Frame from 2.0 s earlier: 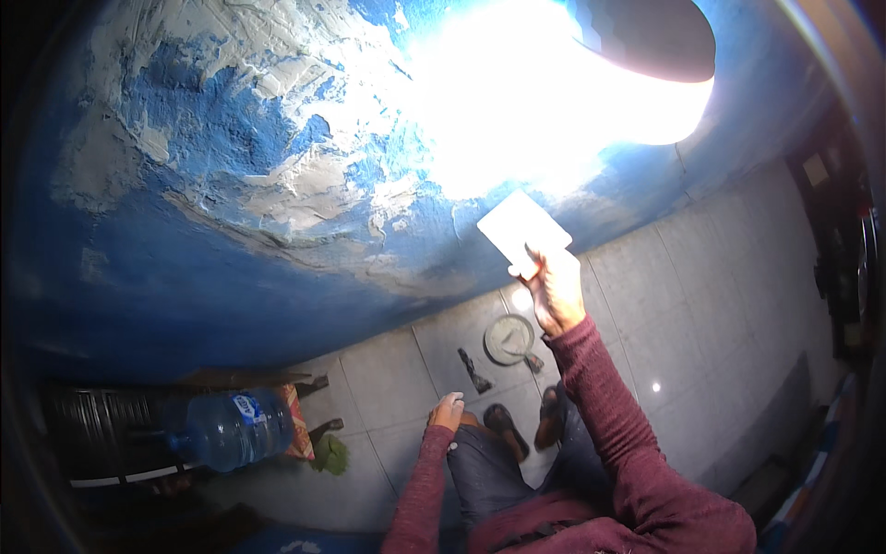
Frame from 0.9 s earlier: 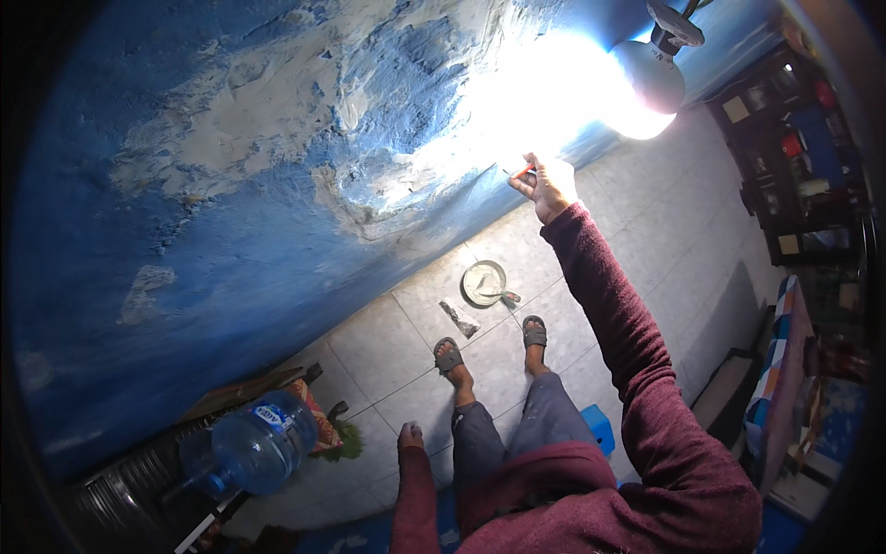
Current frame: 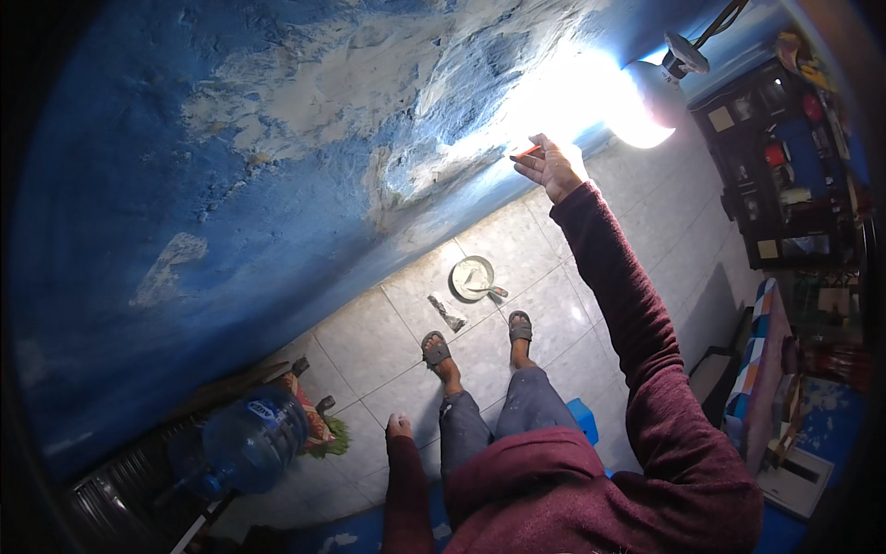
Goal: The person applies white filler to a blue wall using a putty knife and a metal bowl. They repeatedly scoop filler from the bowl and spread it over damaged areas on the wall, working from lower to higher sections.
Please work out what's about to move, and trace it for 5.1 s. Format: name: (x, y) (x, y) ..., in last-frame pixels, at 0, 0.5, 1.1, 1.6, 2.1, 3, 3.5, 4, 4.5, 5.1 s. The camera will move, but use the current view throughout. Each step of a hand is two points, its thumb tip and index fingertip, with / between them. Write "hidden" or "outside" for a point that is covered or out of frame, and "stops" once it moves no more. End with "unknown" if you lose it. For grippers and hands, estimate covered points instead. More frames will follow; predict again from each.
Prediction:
wide metal putty scraper with red grip: (523, 144) (529, 141) (544, 184) (481, 180) (490, 183) (492, 180) (490, 188) (460, 189) (500, 202) (519, 161)
left hand: (404, 417)/(402, 414) (405, 414)/(403, 409) (365, 434)/(364, 429) (358, 449)/(355, 443) (356, 453)/(353, 448) (363, 449)/(359, 445) (361, 440)/(358, 434) (362, 439)/(360, 435) (370, 438)/(367, 435) (378, 429)/(375, 425)
right hand: (535, 136)/(528, 141) (541, 129)/(537, 134) (541, 194)/(545, 181) (475, 204)/(485, 178) (481, 196)/(496, 168) (484, 185)/(495, 169) (478, 207)/(492, 180) (453, 215)/(466, 188) (517, 200)/(505, 195) (549, 151)/(532, 149)

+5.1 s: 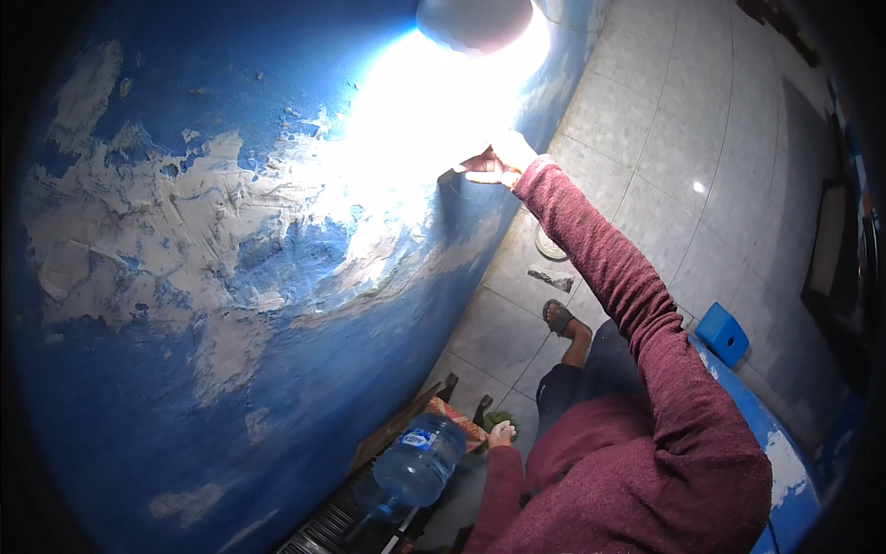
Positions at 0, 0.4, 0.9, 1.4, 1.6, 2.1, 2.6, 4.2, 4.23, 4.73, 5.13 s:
wide metal putty scraper with red grip: (464, 161) (486, 142) (465, 199) (426, 226) (469, 203) (436, 199) (453, 188) (459, 345) (453, 350) (467, 371) (489, 338)
left hand: (507, 424)/(507, 420) (501, 422)/(501, 418) (487, 427)/(488, 423) (491, 427)/(489, 422) (488, 422)/(489, 417) (486, 429)/(486, 424) (486, 427)/(487, 422) (460, 364)/(464, 352) (462, 364)/(464, 354) (470, 388)/(471, 381) (485, 355)/(493, 349)
right hand: (482, 128)/(469, 137) (506, 125)/(492, 128) (465, 212)/(465, 193) (443, 252)/(438, 233) (472, 225)/(473, 197) (436, 224)/(434, 217) (460, 220)/(451, 198) (469, 346)/(463, 343) (465, 348)/(458, 345) (472, 232)/(472, 229) (504, 340)/(486, 346)

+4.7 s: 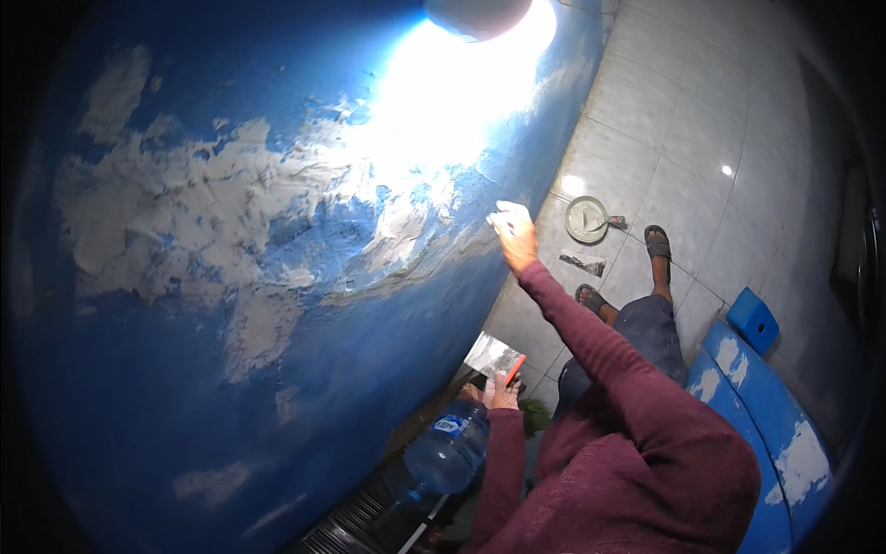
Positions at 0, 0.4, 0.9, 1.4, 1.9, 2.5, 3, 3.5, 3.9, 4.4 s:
wide metal putty scraper with red grip: (494, 357) (514, 321) (521, 314) (577, 302) (621, 312) (635, 297) (607, 241) (580, 229) stops
left hand: (497, 373)/(498, 368) (510, 340)/(519, 333) (518, 336)/(538, 332) (552, 346)/(559, 344) (549, 369)/(553, 368) (605, 365)/(603, 365) (607, 304)/(606, 307) (594, 283)/(594, 289) (595, 223)/(595, 214) (607, 200)/(600, 188)
right hand: (493, 218)/(493, 215) (527, 322)/(511, 329) (535, 329)/(517, 324) (587, 296)/(572, 300) (631, 313)/(626, 313) (638, 302)/(641, 297) (610, 244)/(612, 243) (616, 250)/(623, 246) (611, 195)/(605, 190) (601, 200)/(589, 202)

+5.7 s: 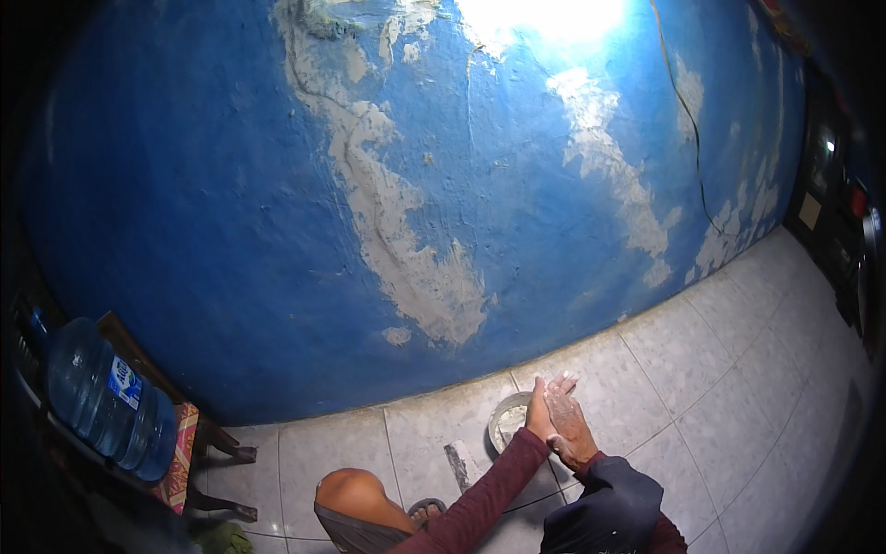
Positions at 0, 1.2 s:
right hand: (549, 432)/(548, 396) (634, 411)/(588, 417)

